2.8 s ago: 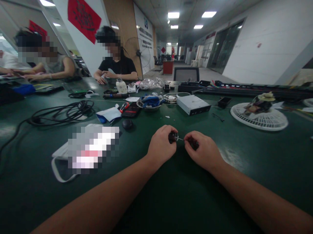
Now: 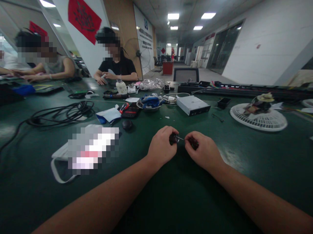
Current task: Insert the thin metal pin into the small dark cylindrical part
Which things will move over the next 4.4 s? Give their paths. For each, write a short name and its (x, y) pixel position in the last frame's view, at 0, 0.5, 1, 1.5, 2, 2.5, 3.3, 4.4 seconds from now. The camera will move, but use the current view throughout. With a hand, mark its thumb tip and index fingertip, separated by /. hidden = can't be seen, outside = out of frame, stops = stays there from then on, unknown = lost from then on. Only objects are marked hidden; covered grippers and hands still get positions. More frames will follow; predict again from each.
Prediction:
left hand: (173, 141)/(178, 136) (173, 141)/(178, 136) (172, 141)/(177, 135) (172, 141)/(177, 136) (172, 141)/(177, 136) (172, 141)/(178, 137) (171, 139)/(176, 133) (178, 144)/(184, 137)

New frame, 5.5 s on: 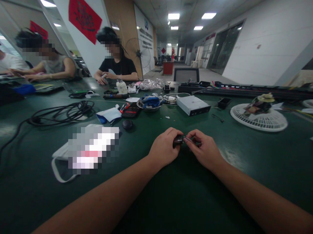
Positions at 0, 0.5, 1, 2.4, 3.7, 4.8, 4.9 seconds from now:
left hand: (177, 144)/(183, 137) (179, 146)/(184, 139) (179, 145)/(184, 139) (179, 144)/(184, 137) (178, 145)/(184, 139) (181, 147)/(188, 142) (182, 148)/(188, 142)

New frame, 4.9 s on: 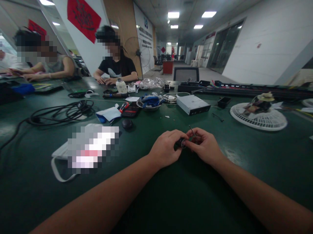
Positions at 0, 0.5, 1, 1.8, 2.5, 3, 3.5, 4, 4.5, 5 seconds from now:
small dark cylindrical part: (179, 143) (182, 141) (178, 142) (173, 135) (172, 135) (173, 137) (174, 137) (174, 137) stops
thin metal pin tool with dark handle: (194, 136) (199, 135) (194, 139) (190, 140) (189, 144) (190, 144) (191, 142) stops
left hand: (181, 147)/(187, 141) (184, 146)/(188, 137) (181, 147)/(188, 139) (172, 138)/(176, 131) (170, 139)/(176, 133) stops
right hand: (183, 143)/(186, 137) (185, 141)/(187, 134) (184, 141)/(183, 136) (186, 140)/(181, 138) stops

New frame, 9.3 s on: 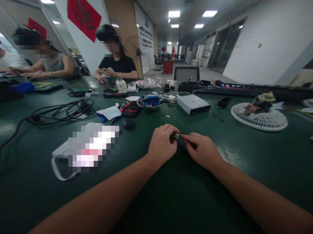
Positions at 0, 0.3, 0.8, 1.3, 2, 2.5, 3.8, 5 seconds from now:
thin metal pin tool with dark handle: (190, 142) (191, 142) (191, 143) (188, 143) (184, 151) (193, 142) (193, 138) (191, 143)
small dark round cap: hidden hidden hidden (180, 151) hidden hidden (182, 140) (177, 137)
left hand: (173, 139)/(179, 136) (173, 140)/(180, 138) (173, 141)/(181, 138) (171, 136)/(175, 129) (171, 135)/(173, 127) (176, 140)/(180, 132) (178, 143)/(187, 137) (172, 138)/(180, 134)
right hand: (186, 142)/(178, 137) (187, 141)/(179, 137) (186, 142)/(179, 138) (180, 147)/(184, 148) (178, 153)/(181, 154) (187, 143)/(185, 139) (185, 140)/(186, 137) (186, 142)/(179, 139)

